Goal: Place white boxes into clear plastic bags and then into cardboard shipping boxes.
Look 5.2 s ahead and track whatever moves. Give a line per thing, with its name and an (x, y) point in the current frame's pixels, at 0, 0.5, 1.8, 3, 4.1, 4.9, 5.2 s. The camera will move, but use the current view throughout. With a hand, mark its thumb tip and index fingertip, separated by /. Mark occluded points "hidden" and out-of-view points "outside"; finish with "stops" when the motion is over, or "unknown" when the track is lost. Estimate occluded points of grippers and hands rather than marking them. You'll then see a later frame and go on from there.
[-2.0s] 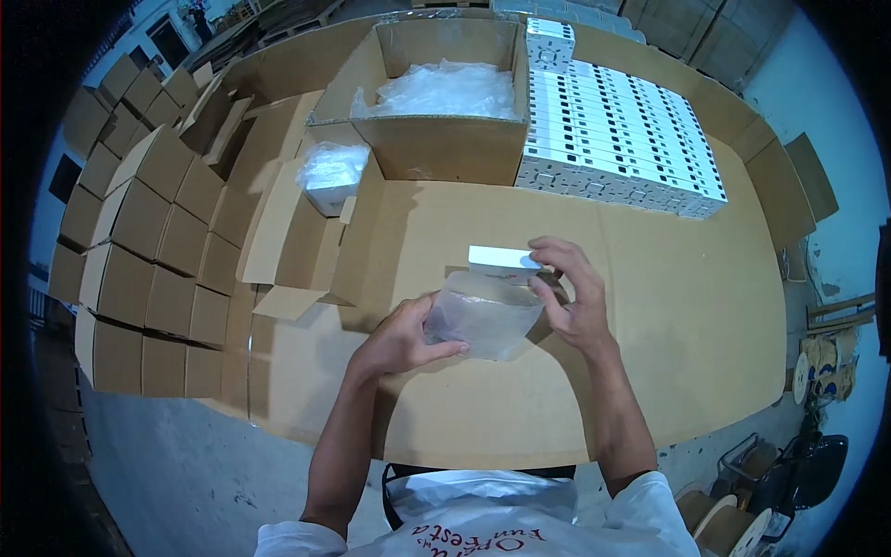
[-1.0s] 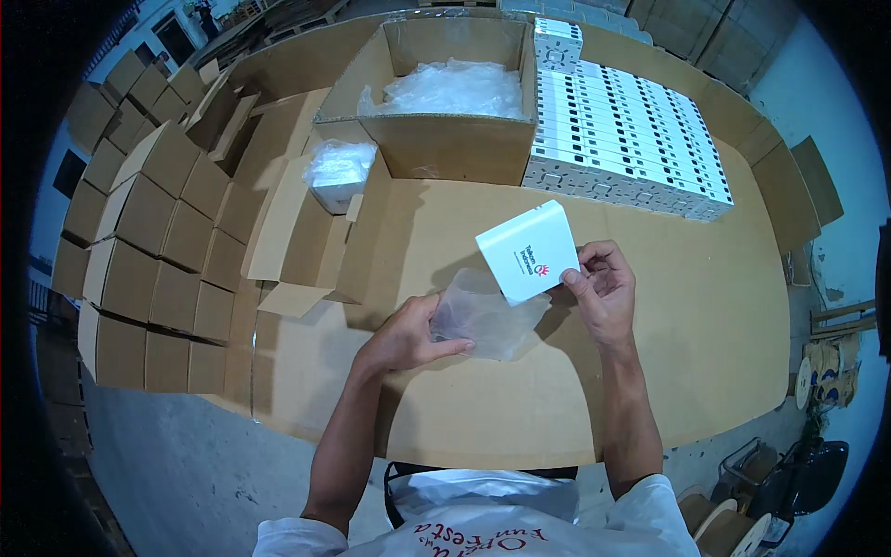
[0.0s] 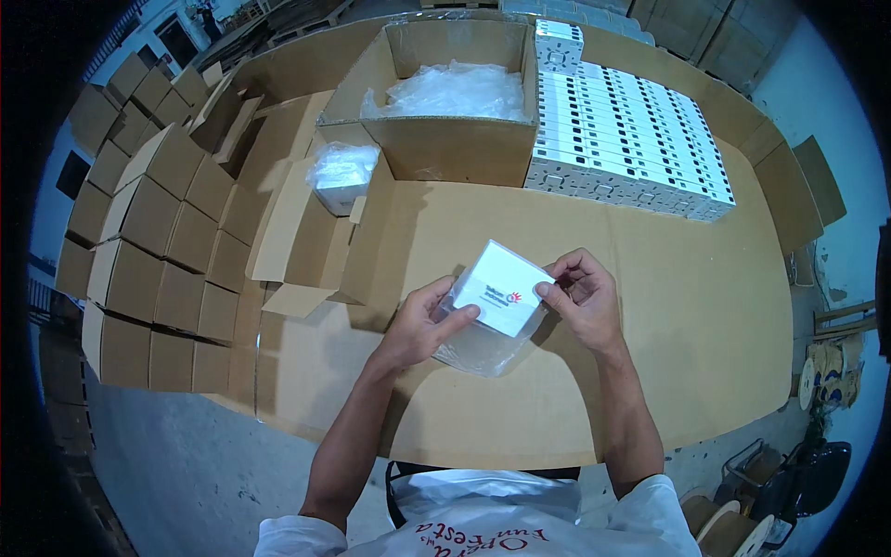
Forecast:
white box with red logo: (501, 288) (488, 266) (490, 280) (480, 310) (518, 286) (509, 315) (499, 344)
clear plastic bag: (486, 329) (486, 308) (491, 322) (486, 322) (520, 284) (509, 317) (500, 355)
left hand: (479, 317)/(478, 296) (473, 294)/(470, 270) (446, 285)/(432, 248) (451, 286)/(440, 257) (465, 271)/(452, 255) (481, 323)/(488, 302) (467, 374)/(482, 361)
right hand: (538, 289)/(548, 276) (528, 295)/(536, 278) (527, 294)/(531, 289) (523, 294)/(525, 287) (572, 283)/(578, 276) (533, 329)/(523, 313) (534, 379)/(515, 370)

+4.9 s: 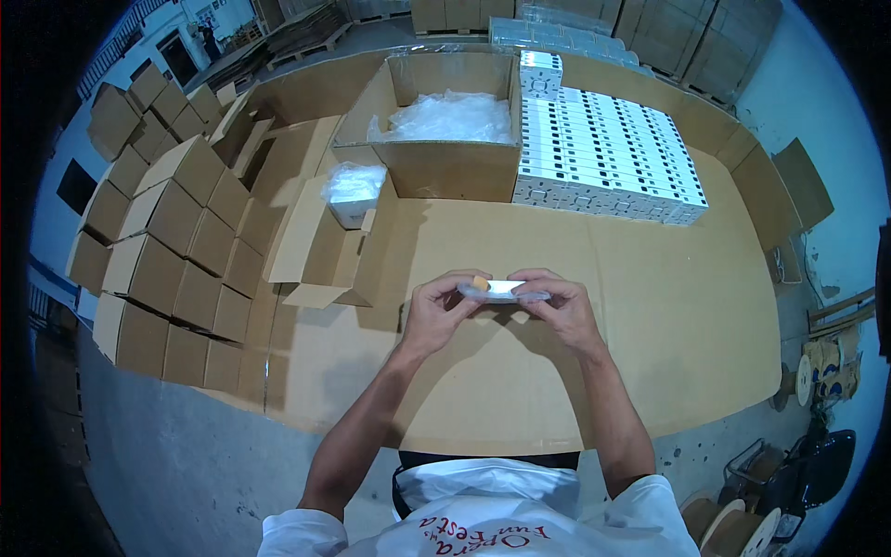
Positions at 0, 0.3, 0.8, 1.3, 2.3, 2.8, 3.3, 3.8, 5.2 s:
white box with red logo: (501, 292) (495, 313) (494, 304) (499, 290) (495, 292) (476, 223) (338, 211) (350, 213) (355, 224)
clear plastic bag: (501, 294) (497, 322) (494, 300) (499, 286) (495, 292) (477, 223) (338, 210) (347, 213) (352, 220)
left hand: (479, 299)/(484, 283) (469, 343)/(481, 330) (472, 296)/(478, 295) (466, 262)/(477, 275) (466, 290)/(468, 270) (457, 307)/(451, 271) (439, 306)/(439, 284) (435, 301)/(433, 292) (451, 310)/(448, 271)
right hand: (521, 304)/(513, 289) (524, 347)/(508, 337) (520, 314)/(514, 298) (524, 288)/(507, 275) (497, 297)/(495, 279) (455, 241)/(454, 224) (312, 218)/(312, 202) (316, 219)/(314, 203) (329, 231)/(329, 224)

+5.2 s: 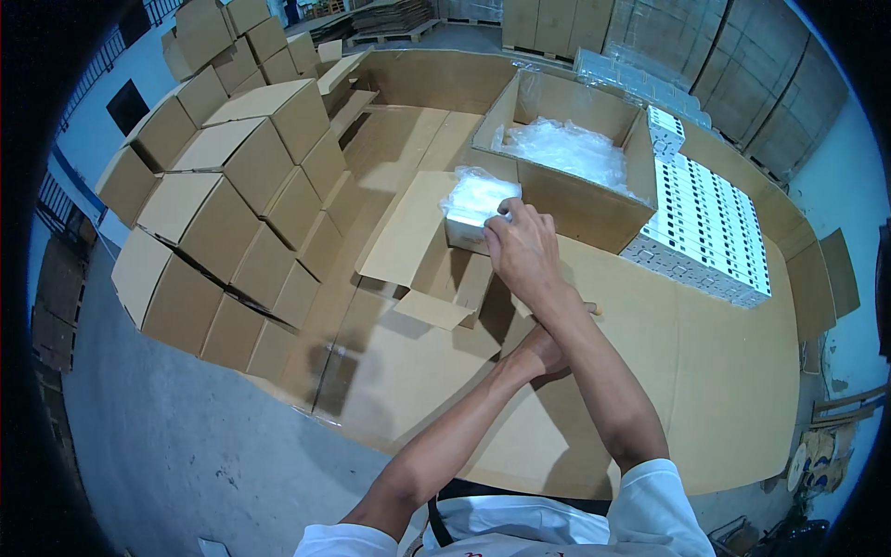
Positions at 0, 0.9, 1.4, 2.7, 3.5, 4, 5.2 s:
white box with red logo: (473, 227) (460, 211) stops
white box with red logo: hidden (718, 114) (707, 108) (655, 317) (642, 308) (641, 296) (659, 296)
left hand: (593, 352)/(595, 311) (651, 300)/(649, 282) (657, 293)/(656, 274) (627, 288)/(631, 287) (623, 315)/(620, 267) (623, 278)/(614, 243) (624, 141)/(616, 140)
right hand: (490, 236)/(491, 226) (720, 146)/(723, 128) (709, 134)/(715, 120) (666, 332)/(672, 312) (656, 323)/(668, 309) (650, 314)/(665, 294) (680, 308)/(687, 284)

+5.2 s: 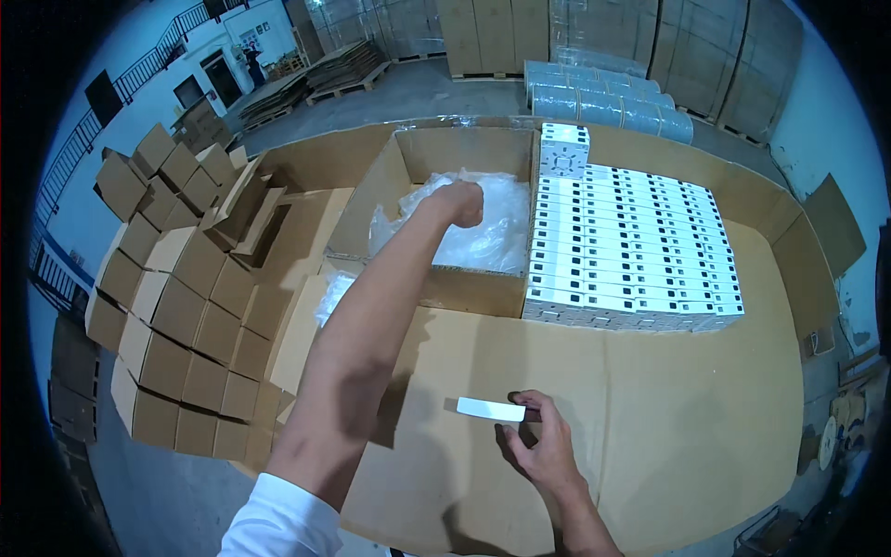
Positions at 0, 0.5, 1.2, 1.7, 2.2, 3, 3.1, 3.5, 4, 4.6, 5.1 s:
clear plastic bag: hidden (489, 200) (424, 433) (451, 485) (464, 492) (471, 506) (471, 513) (470, 512) (464, 513) (459, 514) (456, 504)
left hand: (474, 212)/(471, 211) (474, 196)/(479, 185) (402, 440)/(389, 408) (436, 487)/(430, 454) (446, 490)/(445, 462) (458, 497)/(458, 483) (470, 498)/(480, 480) (481, 495)/(489, 465) (466, 491)/(471, 468) (460, 488)/(463, 470) (453, 527)/(445, 460)
right hand: (510, 426)/(525, 395) (508, 438)/(525, 405) (516, 465)/(539, 439) (508, 481)/(510, 464) (496, 488)/(495, 472) (490, 493)/(495, 488) (490, 493)/(494, 489) (496, 501)/(504, 498) (492, 489)/(496, 486) (486, 493)/(491, 498) (479, 504)/(487, 505)

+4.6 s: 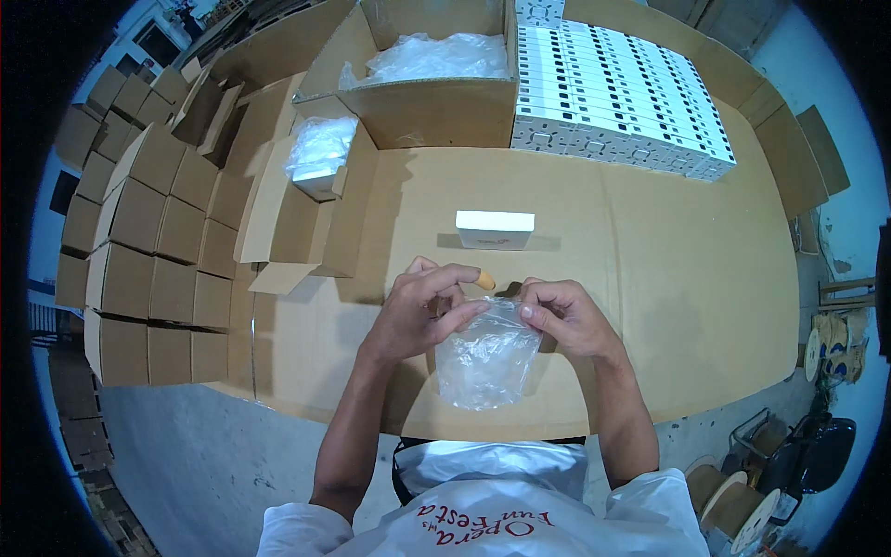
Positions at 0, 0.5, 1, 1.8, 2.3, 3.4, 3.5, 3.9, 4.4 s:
white box with red logo: (494, 230) (494, 230) (494, 230) (520, 206) (518, 237) (487, 295) (487, 302) (467, 278) (472, 291)
clear plastic bag: (486, 352) (479, 337) (472, 335) (476, 327) (474, 327) (473, 324) (475, 325) (466, 302) (471, 300)
left hand: (480, 313)/(481, 282) (480, 375)/(452, 286) (474, 372)/(453, 308) (480, 366)/(457, 302) (477, 363)/(457, 305) (471, 338)/(464, 306) (469, 333)/(466, 306) (457, 299)/(452, 278) (455, 275)/(459, 258)
right hand: (516, 313)/(522, 322) (513, 324)/(522, 326) (512, 323)/(501, 311) (547, 233)/(563, 214) (553, 254)/(566, 238) (521, 292)/(531, 276) (519, 297)/(527, 280) (503, 288)/(506, 270) (510, 262)/(503, 254)

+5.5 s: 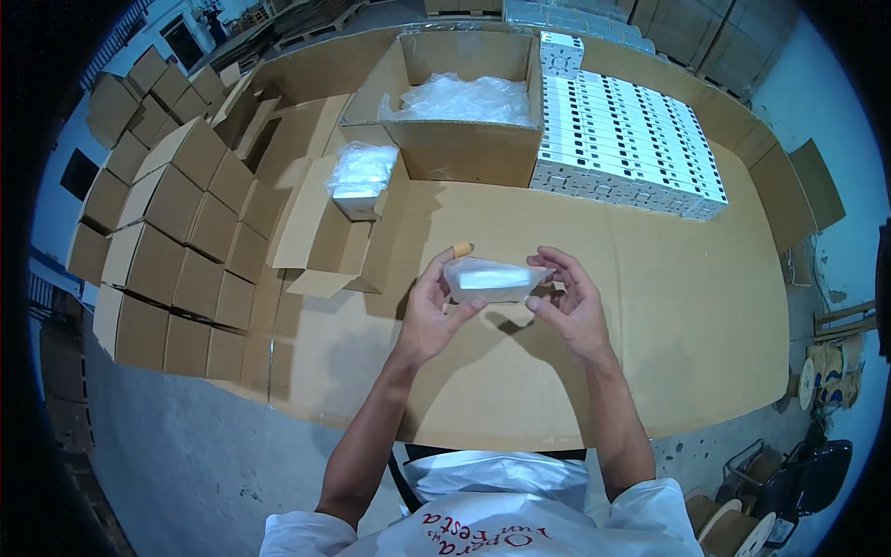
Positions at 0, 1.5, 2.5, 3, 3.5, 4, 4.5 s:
white box with red logo: (494, 283) (495, 304) (480, 306) (350, 210) (304, 213) (308, 220) (314, 223)
clear plastic bag: (496, 280) (494, 297) (480, 306) (349, 208) (302, 211) (305, 218) (313, 219)
left hand: (477, 285)/(473, 253) (461, 277)/(480, 283) (470, 323)/(472, 286) (448, 313)/(443, 292) (448, 314)/(441, 293) (451, 310)/(449, 290) (454, 319)/(459, 280)
right hand: (532, 289)/(535, 261) (526, 301)/(515, 287) (498, 316)/(496, 298) (372, 226)/(375, 206) (323, 210)/(324, 194) (329, 220)/(328, 209) (331, 221)/(327, 211)

